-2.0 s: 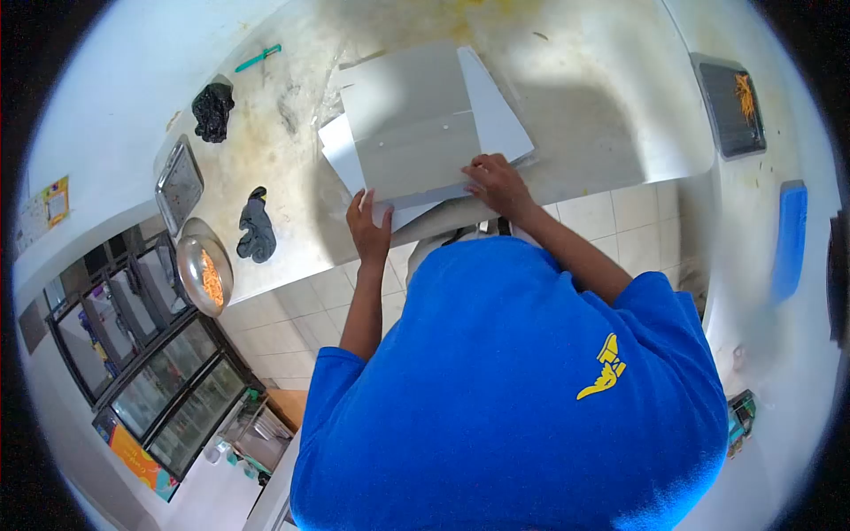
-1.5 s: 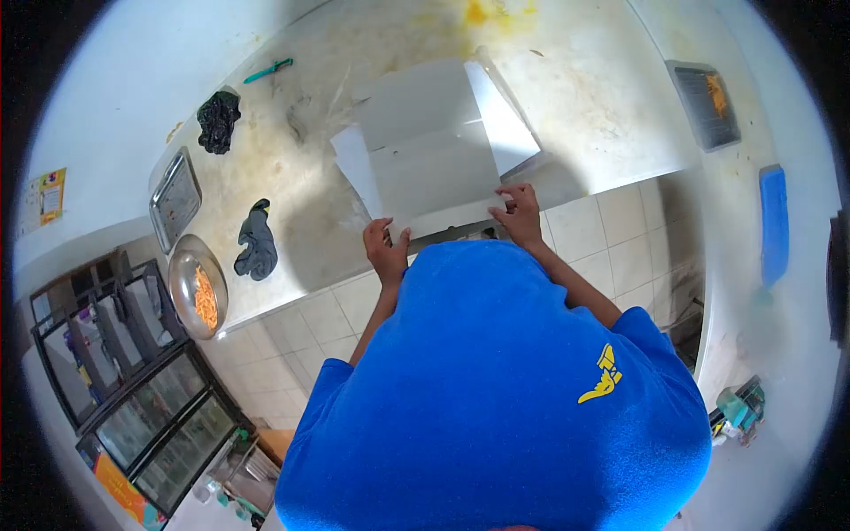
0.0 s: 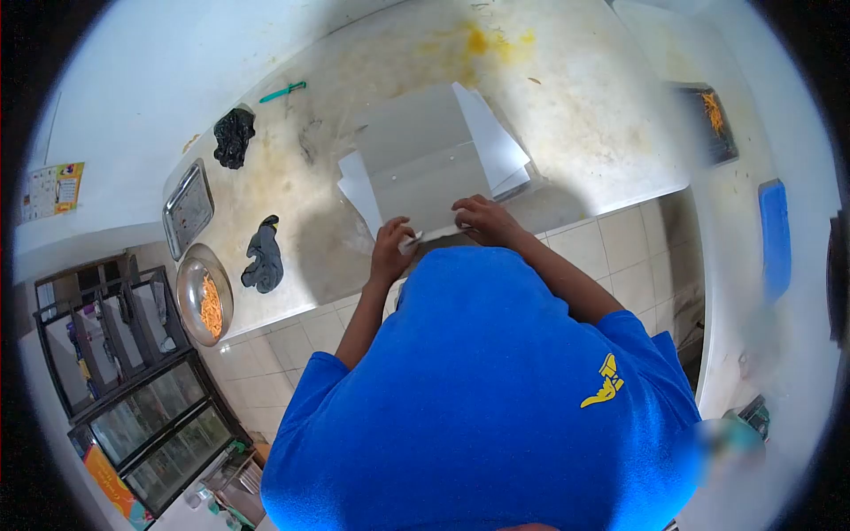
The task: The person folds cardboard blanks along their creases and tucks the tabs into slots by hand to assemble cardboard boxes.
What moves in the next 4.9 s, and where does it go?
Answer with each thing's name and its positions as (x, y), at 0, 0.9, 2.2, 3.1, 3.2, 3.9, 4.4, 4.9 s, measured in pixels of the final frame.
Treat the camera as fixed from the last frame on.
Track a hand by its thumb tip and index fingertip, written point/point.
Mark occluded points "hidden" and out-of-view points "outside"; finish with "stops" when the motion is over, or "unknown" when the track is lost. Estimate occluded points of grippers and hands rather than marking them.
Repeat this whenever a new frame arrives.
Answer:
grey cardboard box blank: (422, 158) (421, 177) (646, 161) (714, 174) (732, 193) (744, 226) (745, 217) (751, 216)
left hand: (416, 246)/(411, 234) (416, 219)/(387, 208) (619, 172)/(618, 164) (701, 184)/(692, 184) (720, 196)/(711, 196) (739, 220)/(734, 201) (746, 209)/(739, 207) (748, 208)/(744, 201)
right hand: (464, 228)/(460, 222) (473, 215)/(487, 170) (669, 196)/(666, 186) (721, 215)/(712, 210) (734, 231)/(727, 226) (738, 250)/(744, 249) (746, 240)/(742, 241) (751, 239)/(767, 239)

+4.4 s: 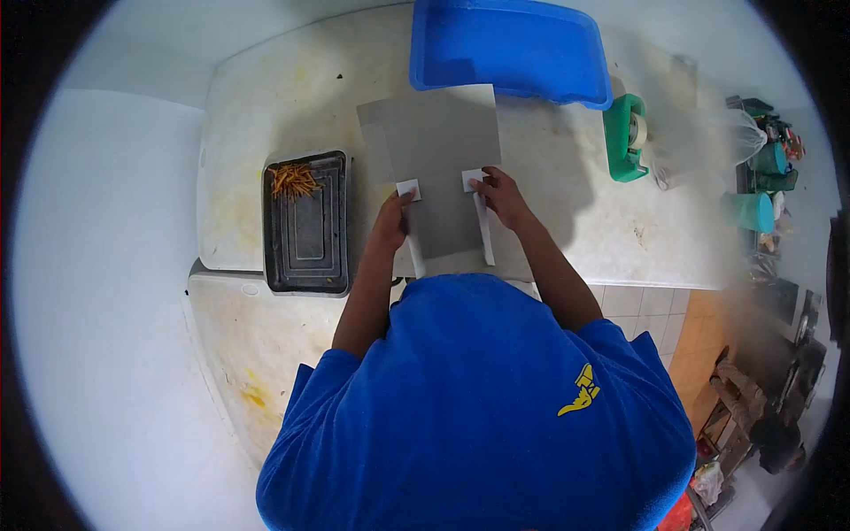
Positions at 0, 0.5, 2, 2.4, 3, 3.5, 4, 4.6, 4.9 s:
grey cardboard box blank: (436, 174) (422, 193) (412, 235) (409, 231) (427, 223) (433, 210) (453, 202) (466, 227) (468, 233)
left hand: (415, 189)/(418, 186) (405, 211)/(400, 198) (353, 211)/(357, 192) (352, 214)/(339, 189) (342, 183)/(342, 168) (372, 162)/(358, 146) (396, 140)/(401, 132) (419, 190)/(425, 162) (417, 191)/(427, 175)
right hand: (471, 184)/(478, 172) (465, 194)/(474, 150) (440, 187)/(432, 191) (442, 174)/(439, 145) (462, 158)/(440, 138) (442, 145)/(435, 97) (487, 134)/(466, 123) (493, 159)/(472, 151) (495, 170)/(477, 162)

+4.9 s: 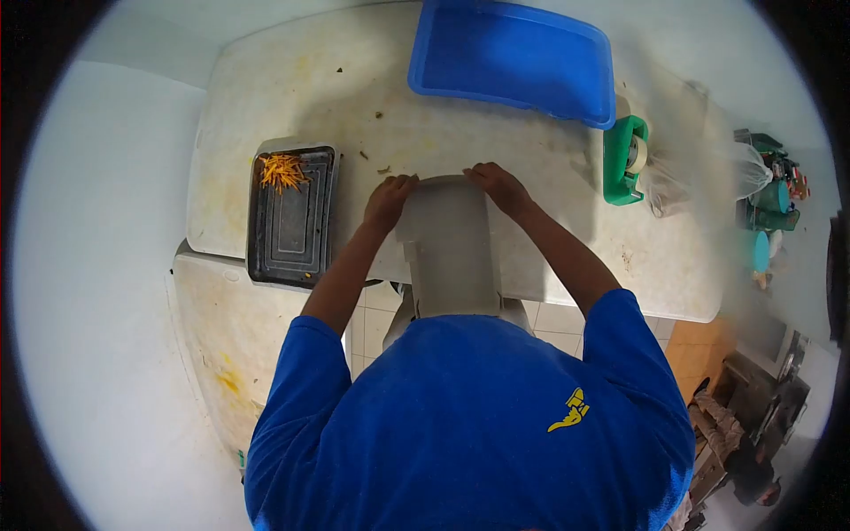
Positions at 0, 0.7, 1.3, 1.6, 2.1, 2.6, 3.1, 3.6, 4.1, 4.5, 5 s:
grey cardboard box blank: (449, 243) (448, 246) (446, 254) (444, 254) (446, 253) (327, 335) (284, 453) (294, 455) (295, 463) (289, 464) (298, 457)
left hand: (402, 195)/(414, 179) (398, 190)/(405, 183) (398, 213)/(409, 194) (424, 215)/(436, 197) (415, 206)/(393, 172) (333, 371)/(337, 361) (308, 481)/(299, 476) (320, 483)/(315, 477) (322, 482)/(319, 480) (321, 481)/(319, 481) (324, 477)/(327, 472)
right hand: (484, 181)/(466, 171) (495, 193)/(485, 174) (492, 212)/(479, 193) (467, 216)/(461, 188) (472, 202)/(468, 189) (306, 273)/(294, 265) (247, 422)/(244, 414) (258, 426)/(255, 420) (279, 448)/(267, 449) (326, 491)/(313, 487) (332, 479)/(331, 472)

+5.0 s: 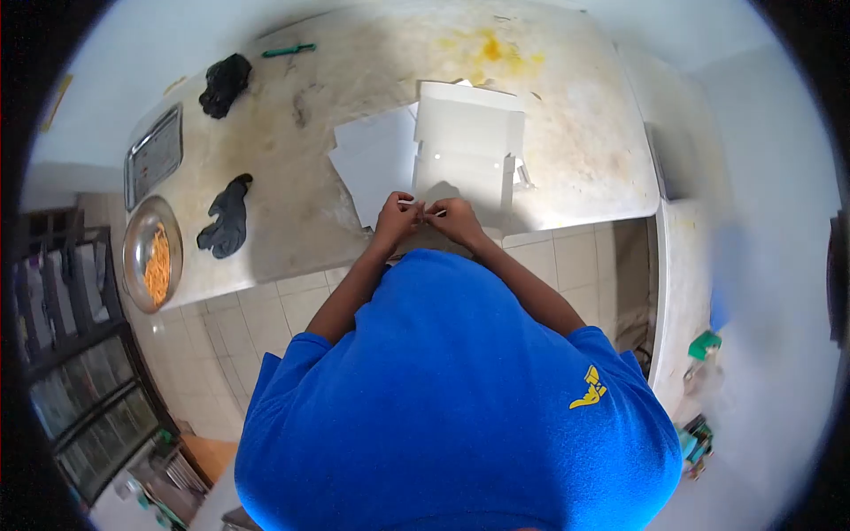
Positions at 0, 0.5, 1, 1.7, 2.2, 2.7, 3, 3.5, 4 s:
right hand: (427, 217)/(431, 213) (435, 209)/(439, 208) (426, 210)/(429, 213) (424, 207)/(429, 214) (424, 206)/(431, 203) (422, 205)/(422, 204) (421, 206)/(422, 202) (424, 203)/(421, 200) (488, 175)/(482, 171)

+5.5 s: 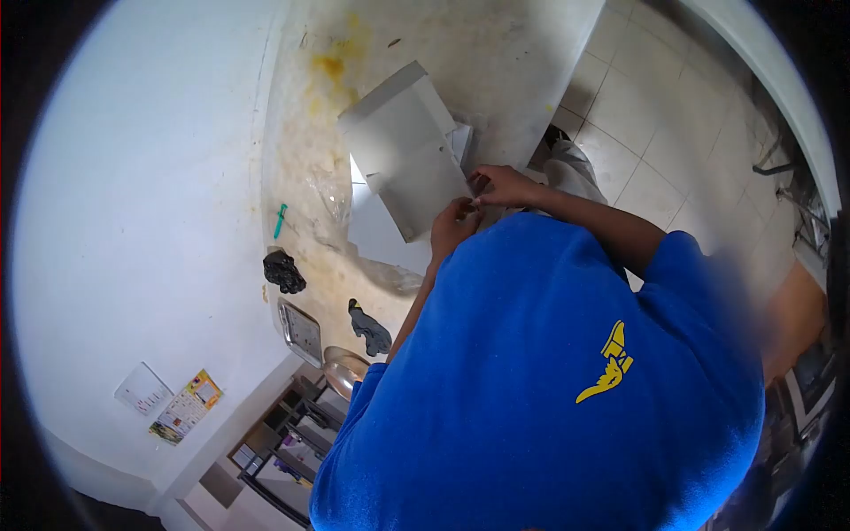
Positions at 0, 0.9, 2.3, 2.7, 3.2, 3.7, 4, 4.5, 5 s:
grey cardboard box blank: (402, 153) (398, 163) (397, 164) (391, 164) (389, 167) (385, 170) (383, 173) (388, 184) (380, 192)
left hand: (480, 213)/(470, 203) (465, 222)/(460, 209) (452, 208)/(451, 202) (451, 207)/(448, 204) (449, 208)/(446, 197) (445, 200)/(447, 195) (445, 205)/(444, 199) (457, 219)/(447, 203) (456, 229)/(446, 220)
right hand: (475, 206)/(471, 181) (467, 210)/(466, 186) (464, 202)/(461, 186) (462, 206)/(460, 184) (459, 204)/(459, 181) (455, 198)/(456, 176) (454, 203)/(452, 189) (456, 205)/(454, 185) (448, 225)/(433, 205)

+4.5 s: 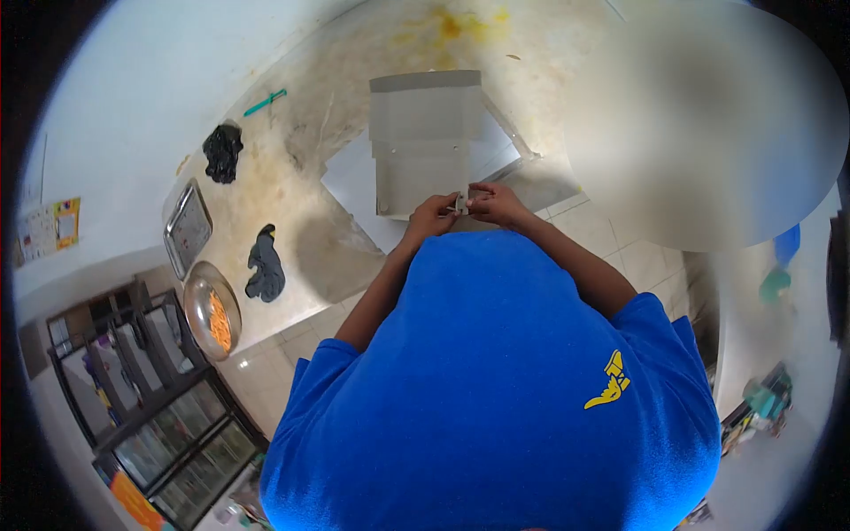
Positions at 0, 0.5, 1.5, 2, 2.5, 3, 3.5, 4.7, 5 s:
grey cardboard box blank: (424, 145) (418, 144) (448, 168) (453, 167) (453, 165) (453, 148) (454, 150) (418, 172) (426, 174)
left hand: (461, 215)/(458, 197) (448, 223)/(444, 210) (407, 223)/(401, 216) (404, 218)/(400, 212) (405, 216)/(404, 210) (412, 215)/(412, 214) (421, 214)/(380, 203) (400, 196)/(369, 190) (402, 210)/(385, 209)
right hand: (467, 204)/(468, 189) (458, 213)/(458, 189) (420, 217)/(413, 210) (415, 215)/(413, 213) (419, 211)/(409, 209) (429, 207)/(426, 210) (456, 207)/(453, 203) (434, 141)/(431, 133) (444, 136)/(441, 129)

